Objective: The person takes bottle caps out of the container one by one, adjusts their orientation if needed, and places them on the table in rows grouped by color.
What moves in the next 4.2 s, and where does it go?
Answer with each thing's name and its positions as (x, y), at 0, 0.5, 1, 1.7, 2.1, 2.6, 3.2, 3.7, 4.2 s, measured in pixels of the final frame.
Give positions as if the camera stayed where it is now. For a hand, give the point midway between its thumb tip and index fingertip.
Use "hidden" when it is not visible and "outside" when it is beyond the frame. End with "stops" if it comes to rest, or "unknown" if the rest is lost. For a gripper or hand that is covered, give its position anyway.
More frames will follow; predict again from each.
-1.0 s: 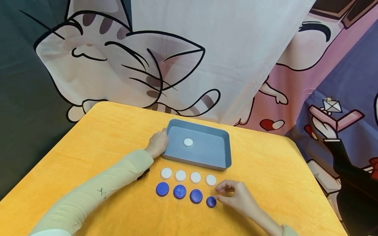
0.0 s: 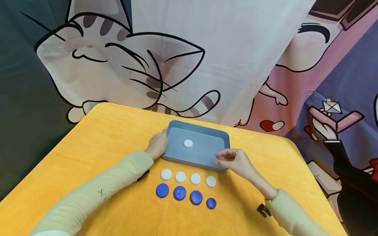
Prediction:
white bottle cap: (188, 143) (188, 143) (188, 143) (188, 143) (188, 143) (188, 143) (188, 142) (188, 140) (193, 136)
right hand: (215, 161) (209, 142) (202, 132) (193, 131) (189, 139) (187, 145) (187, 143) (188, 142) (192, 138)

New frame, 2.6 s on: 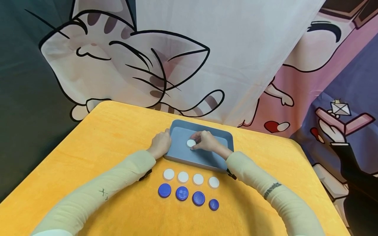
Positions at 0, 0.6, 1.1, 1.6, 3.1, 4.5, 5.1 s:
white bottle cap: (191, 143) (191, 142) (191, 140) (196, 136) (225, 160) (231, 187) (231, 186)
right hand: (190, 145) (190, 143) (191, 142) (195, 139) (225, 163) (230, 189) (229, 185)

